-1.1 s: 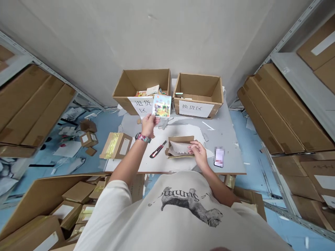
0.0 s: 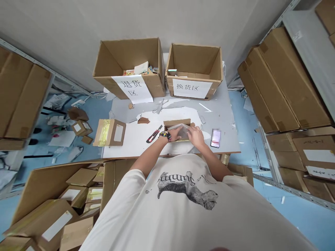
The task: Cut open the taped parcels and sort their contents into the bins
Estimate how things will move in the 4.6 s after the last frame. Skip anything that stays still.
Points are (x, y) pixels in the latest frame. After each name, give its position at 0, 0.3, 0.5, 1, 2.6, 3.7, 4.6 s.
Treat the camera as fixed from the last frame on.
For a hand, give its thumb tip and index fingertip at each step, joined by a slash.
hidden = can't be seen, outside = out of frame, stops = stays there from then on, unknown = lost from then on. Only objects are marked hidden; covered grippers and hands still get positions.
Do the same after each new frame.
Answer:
opened cardboard box with white padding: (177, 130) (178, 130) (180, 131) (177, 130) (173, 133) (198, 145) outside
left hand: (181, 138)/(182, 129) (184, 127)/(181, 127) (173, 126)/(173, 124) (167, 133)/(163, 129) (161, 130)/(162, 127) (184, 139)/(189, 132) (268, 250)/(274, 241)
right hand: (188, 133)/(185, 130) (191, 132)/(187, 130) (195, 131)/(192, 128) (189, 130)/(189, 127) (184, 135)/(188, 130) (212, 162)/(208, 156) outside

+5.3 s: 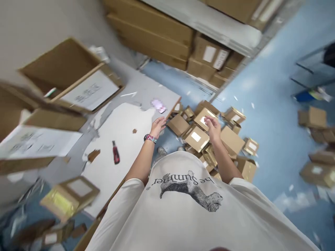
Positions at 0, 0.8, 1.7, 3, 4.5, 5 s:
small parcel sealed with yellow tape: (71, 197) (71, 197) (71, 197) (72, 202) (121, 136) (123, 136)
red and black utility knife: (116, 153) (116, 153) (116, 153) (116, 153) (116, 151) (99, 159)
left hand: (165, 119)/(165, 117) (95, 160)/(99, 157) (95, 199)/(98, 195) (87, 206)/(88, 206) (120, 150)/(121, 149) (111, 148)/(111, 149)
right hand: (207, 118)/(205, 117) (112, 132)/(115, 130) (93, 158)/(97, 156) (71, 191)/(71, 181) (134, 128)/(138, 127) (134, 129)/(136, 126)

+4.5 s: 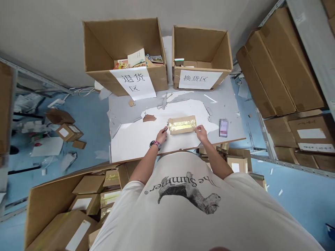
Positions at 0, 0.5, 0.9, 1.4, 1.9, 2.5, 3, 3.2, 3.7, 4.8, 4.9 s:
red and black utility knife: (165, 129) (150, 123) stops
left hand: (168, 131)/(166, 129) (165, 124)/(161, 122) (167, 118)/(168, 121) (168, 125)/(168, 124) (165, 127)/(165, 127) (165, 127)/(164, 126) (165, 127)/(164, 126) (165, 127)/(164, 126) (165, 127)/(164, 126) (167, 127)/(168, 131) (169, 127)/(169, 130)
right hand: (194, 128)/(197, 129) (194, 128)/(195, 126) (196, 123)/(194, 123) (192, 130)/(191, 126) (191, 129)/(190, 125) (191, 128)/(190, 123) (191, 128)/(189, 123) (191, 128)/(189, 123) (191, 128)/(190, 123) (195, 126)/(195, 128) (194, 125)/(195, 129)

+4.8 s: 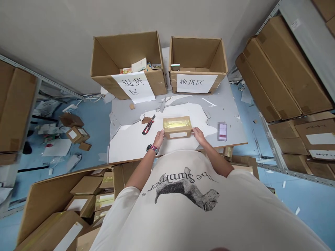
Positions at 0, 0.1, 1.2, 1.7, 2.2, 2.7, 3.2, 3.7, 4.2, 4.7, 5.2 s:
small parcel sealed with yellow tape: (177, 127) (179, 127) (173, 128) (174, 130) (178, 130) (176, 134) (176, 131) stops
red and black utility knife: (149, 125) (149, 125) (149, 125) (149, 125) (149, 125) (149, 125) (149, 125) (149, 125) (148, 121) (188, 135) (198, 130)
left hand: (163, 129)/(164, 132) (165, 128)/(166, 131) (161, 133)/(161, 132) (163, 137)/(162, 133) (164, 132)/(164, 131) (164, 139)/(163, 133) (160, 135)/(159, 134) (149, 135)/(146, 133) (154, 124)/(152, 129) (167, 138)/(168, 138) (163, 138)/(162, 136)
right hand: (192, 128)/(192, 131) (191, 128)/(192, 132) (181, 132)/(180, 129) (184, 130)/(184, 124) (191, 131)/(189, 128) (189, 136)/(187, 131) (189, 133)/(190, 136) (194, 135)/(194, 137) (189, 133)/(189, 132) (183, 134)/(186, 136) (194, 133)/(195, 133)

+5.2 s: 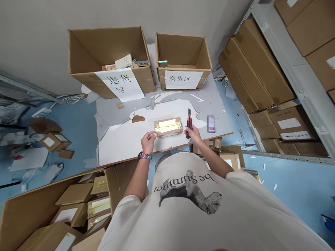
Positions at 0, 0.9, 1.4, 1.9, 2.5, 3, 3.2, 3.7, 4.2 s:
red and black utility knife: (189, 124) (191, 120) (186, 118) (186, 118) (182, 117) (171, 120) (167, 122) (166, 123) (164, 122)
left hand: (157, 134)/(155, 132) (149, 128)/(147, 128) (147, 128)/(144, 127) (159, 131)/(152, 122) (161, 130)/(155, 119) stops
right hand: (185, 126)/(186, 127) (188, 124)/(188, 124) (183, 122)/(184, 122) (184, 123)/(185, 123) (183, 123)/(183, 122) (177, 122)/(171, 119) (173, 123)/(166, 121) (171, 123)/(163, 121) (170, 124)/(163, 121)

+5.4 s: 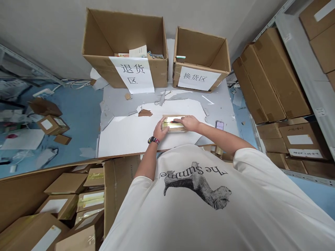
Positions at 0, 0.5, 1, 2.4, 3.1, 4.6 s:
red and black utility knife: (178, 121) (179, 123) (175, 121) (174, 122) (177, 123) (200, 126)
right hand: (184, 125)/(173, 119) (183, 126)/(174, 120) (179, 125)/(171, 121) (174, 124)/(171, 122) (180, 125)/(175, 123) (204, 127)/(197, 124)

